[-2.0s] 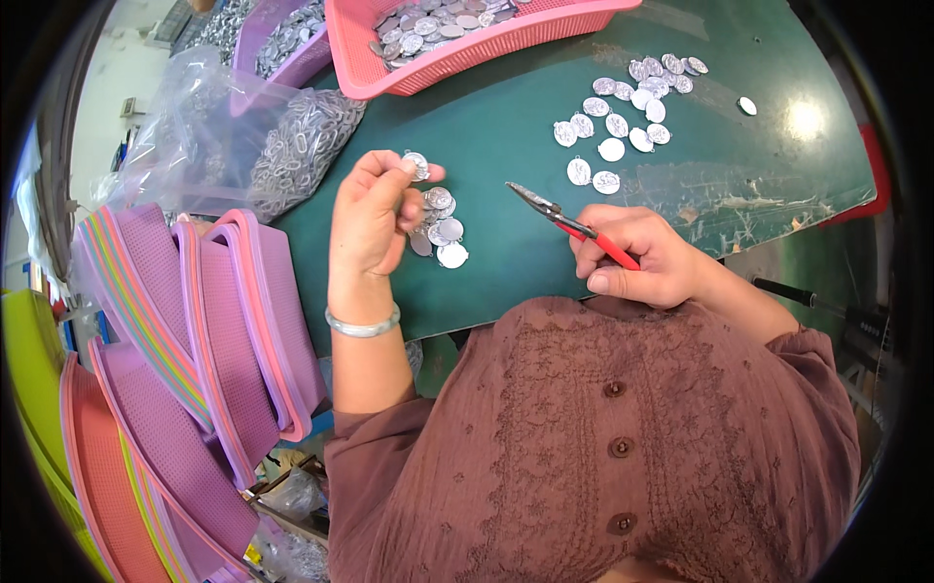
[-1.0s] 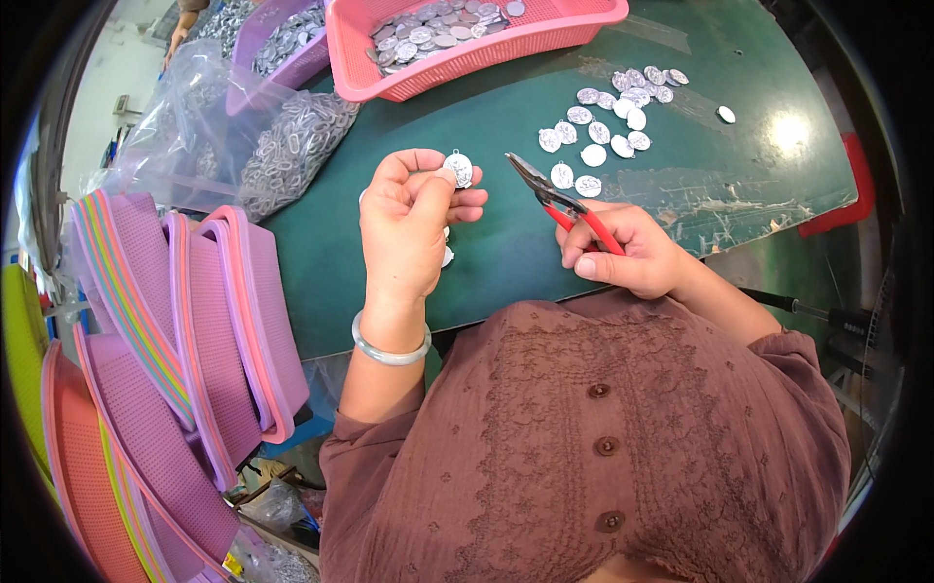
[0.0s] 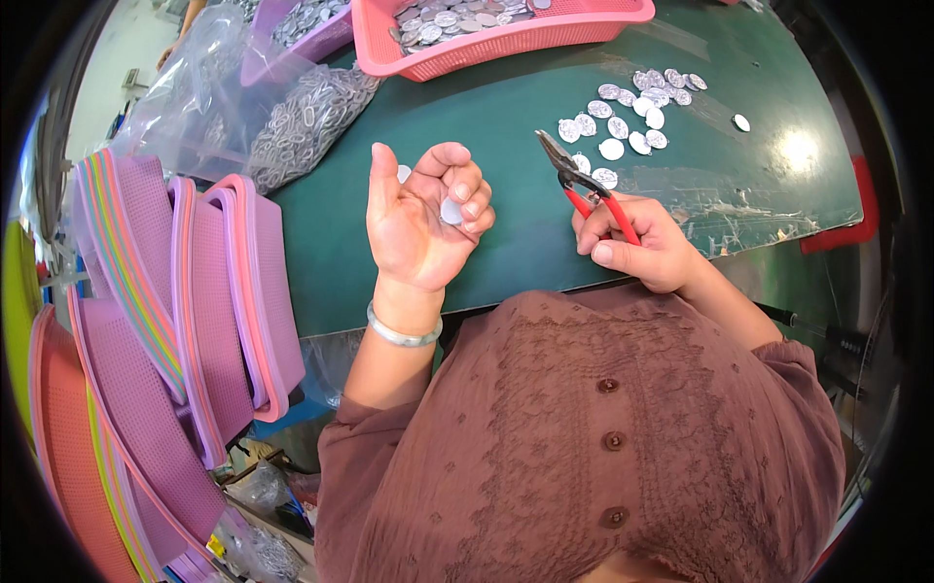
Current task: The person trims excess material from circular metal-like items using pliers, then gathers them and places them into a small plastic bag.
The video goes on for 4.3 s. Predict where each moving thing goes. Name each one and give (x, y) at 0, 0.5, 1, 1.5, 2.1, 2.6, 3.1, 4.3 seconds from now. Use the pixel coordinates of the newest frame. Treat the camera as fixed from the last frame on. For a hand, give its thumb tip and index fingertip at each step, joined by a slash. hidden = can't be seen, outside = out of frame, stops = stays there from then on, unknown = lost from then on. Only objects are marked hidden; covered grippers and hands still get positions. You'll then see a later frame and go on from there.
red-handled pliers: (579, 179) (583, 174) (581, 175) (567, 197) (569, 194) (579, 187) (580, 175) (547, 208)
silver oval medallion: (452, 210) (411, 222) hidden hidden hidden hidden hidden hidden
silver oval medallion: hidden hidden (429, 179) (473, 147) hidden hidden hidden hidden
silver oval medallion: hidden hidden hidden hidden hidden hidden (433, 168) (468, 180)
left hand: (378, 148)/(462, 155) (356, 161)/(421, 161) (442, 184)/(429, 165) (464, 138)/(465, 140) outside (406, 93)/(403, 90) (439, 172)/(432, 167) (474, 175)/(499, 176)
right hand: (594, 256)/(594, 255) (597, 255)/(593, 251) (594, 254)/(592, 252) (586, 261)/(586, 256) (586, 261)/(587, 257) (591, 258)/(592, 256) (594, 253)/(593, 252) (558, 253)/(570, 249)

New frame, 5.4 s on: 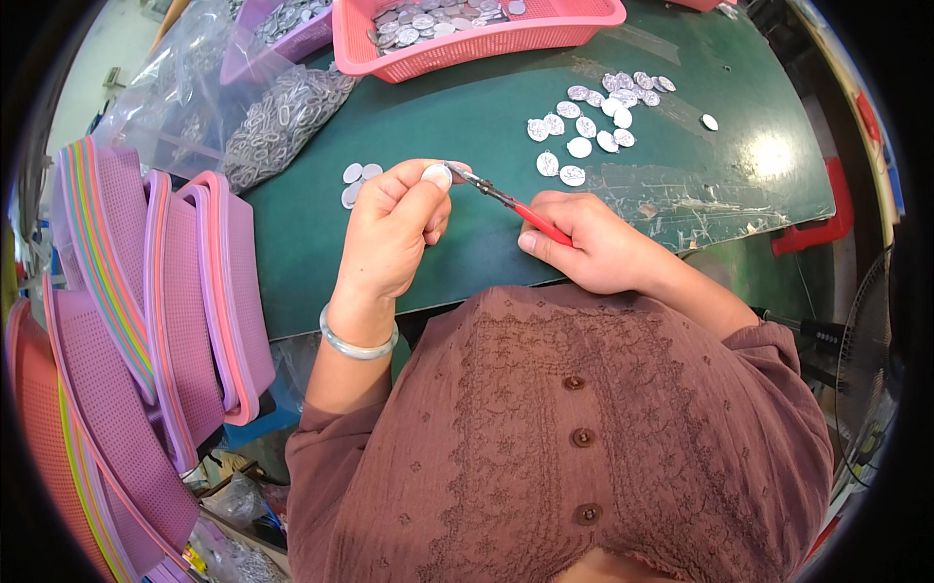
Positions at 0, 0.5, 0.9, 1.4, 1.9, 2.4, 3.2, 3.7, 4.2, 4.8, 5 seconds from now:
red-handled pliers: (514, 206) (512, 203) (511, 206) (514, 206) (516, 189) (511, 206) (508, 208) (517, 181) (522, 173) (523, 170) (526, 133)
silver oval medallion: hidden hidden hidden hidden hidden (352, 174) (352, 174) (352, 174) (352, 174) (367, 148) (381, 138)
left hand: (443, 174)/(470, 175) (445, 176)/(471, 177) (446, 179)/(469, 181) (444, 179)/(470, 182) (441, 175)/(467, 173) (439, 184)/(465, 180) (442, 191)/(466, 187) (430, 191)/(454, 183) (338, 173)/(344, 168) (351, 151)/(359, 150) (362, 147)/(372, 143)

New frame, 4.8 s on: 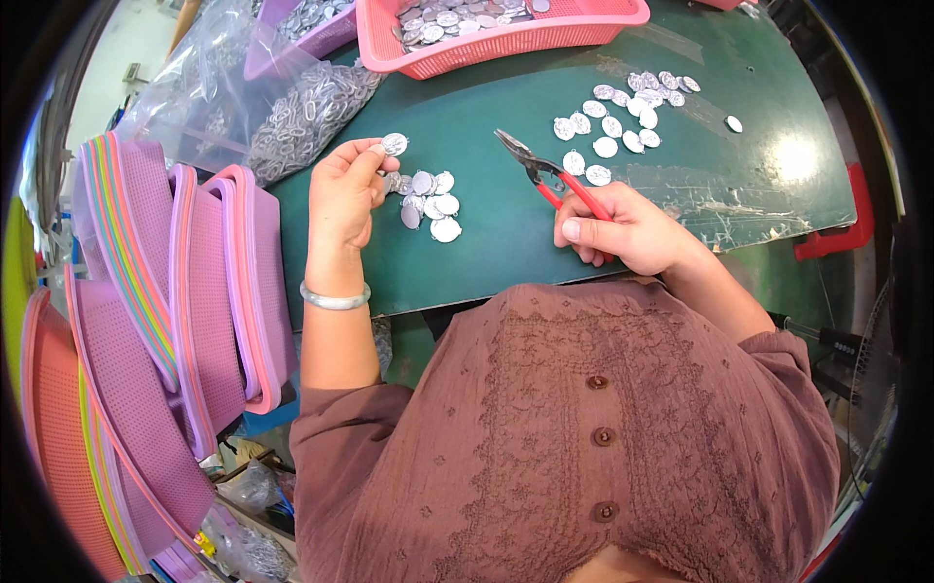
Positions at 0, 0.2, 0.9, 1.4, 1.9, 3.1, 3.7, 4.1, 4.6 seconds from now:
red-handled pliers: (549, 169) (552, 132) (554, 7) (558, 19) (563, 33) (540, 172) (542, 180) (548, 186) (552, 170)
silver oval medallion: (394, 144) (407, 136) (551, 47) hidden hidden hidden hidden hidden hidden
silver oval medallion: hidden hidden hidden (380, 172) (391, 147) (467, 168) (468, 171) (469, 175) (456, 166)
left hand: (378, 147)/(385, 145) (389, 143)/(399, 140) (440, 169)/(454, 164) (364, 184)/(356, 165) (382, 149)/(383, 147) (472, 167)/(474, 160) (475, 170)/(477, 164) (475, 176)/(477, 167) (461, 162)/(460, 161)

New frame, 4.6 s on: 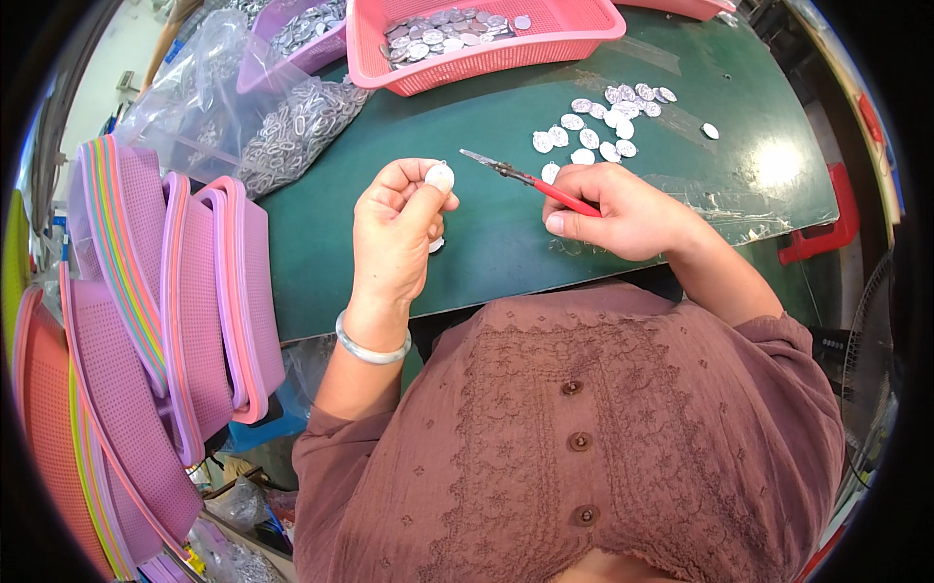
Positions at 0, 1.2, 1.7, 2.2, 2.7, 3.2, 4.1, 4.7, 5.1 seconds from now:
red-handled pliers: (531, 181) (520, 195) stops
silver oval medallion: (439, 178) (449, 187) (444, 187) (408, 185) (402, 194) hidden hidden hidden hidden
silver oval medallion: hidden hidden hidden hidden hidden (413, 197) (412, 169) (412, 174) (382, 193)
left hand: (443, 174)/(442, 173) (453, 183)/(452, 178) (449, 185)/(447, 182) (405, 186)/(408, 186) (397, 187)/(389, 186) (418, 202)/(400, 197) (391, 166)/(431, 164) (391, 170)/(428, 168) (351, 168)/(385, 156)
right hand: (552, 226)/(559, 217) (541, 232)/(555, 230) (539, 236)/(554, 232) (537, 239)/(546, 234) stops

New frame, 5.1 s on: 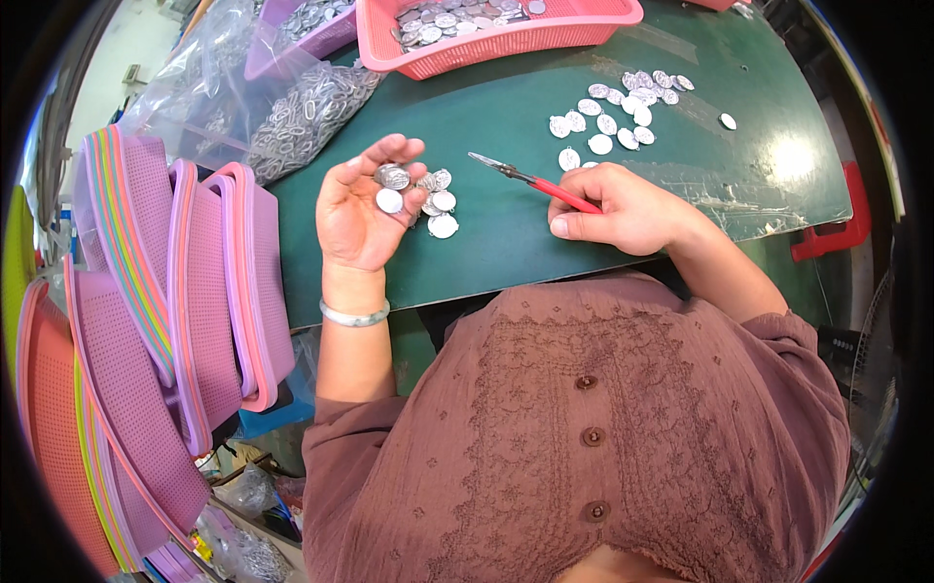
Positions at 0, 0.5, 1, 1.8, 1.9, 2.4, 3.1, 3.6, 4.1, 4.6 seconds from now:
silver oval medallion: hidden (423, 183) (434, 150) (462, 164) (461, 164) (464, 165) (456, 163) (456, 164) (436, 191) hidden
left hand: (363, 152)/(398, 140) (424, 191)/(417, 178) (434, 150)/(443, 140) (466, 161)/(469, 159) (465, 160)/(469, 160) (468, 167)/(470, 160) (462, 160)/(466, 153) (425, 157)/(459, 144) (390, 153)/(423, 172) (442, 175)/(439, 151)
right hand: (556, 231)/(562, 222) (555, 232)/(562, 222) (555, 229)/(564, 222) (552, 223)/(564, 215) stops

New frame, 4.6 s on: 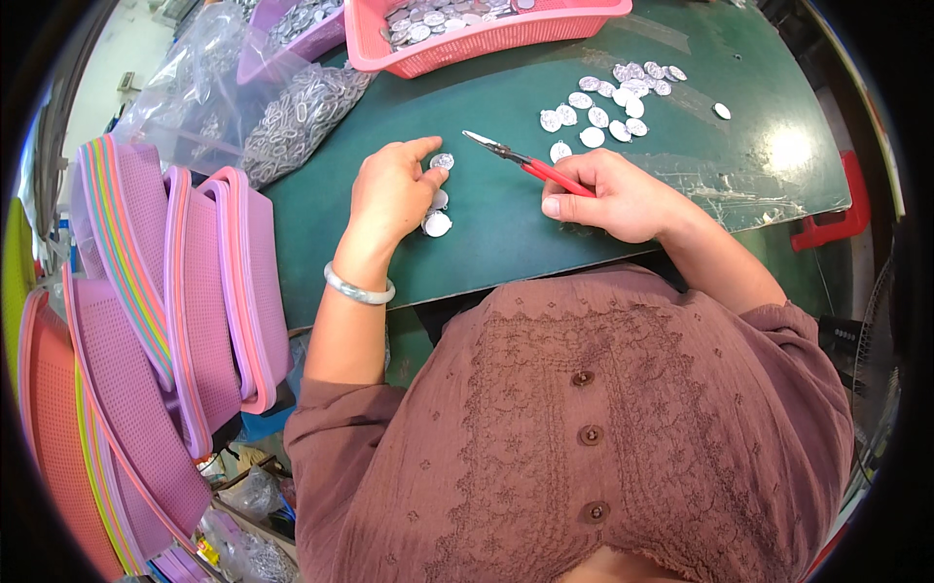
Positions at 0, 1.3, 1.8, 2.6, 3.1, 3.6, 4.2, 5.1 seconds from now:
red-handled pliers: (528, 163) hidden (570, 39) (537, 134) (531, 155) (496, 105) (510, 113) (529, 126)
silver oval medallion: hidden hidden hidden (408, 158) (424, 172) (497, 160) hidden hidden
silver oval medallion: hidden hidden hidden hidden hidden (366, 196) (366, 196) (404, 165)
left hand: (434, 173)/(431, 148) outside (377, 142)/(370, 125) (392, 167)/(401, 162) (409, 177)/(416, 172) (481, 175)/(483, 169) (366, 211)/(354, 182) (391, 165)/(390, 163)
right hand: (546, 212)/(557, 209) outside (592, 97)/(584, 94) (562, 192)/(557, 181) (558, 210)/(549, 194) (514, 163)/(524, 163) outside (551, 183)/(544, 170)

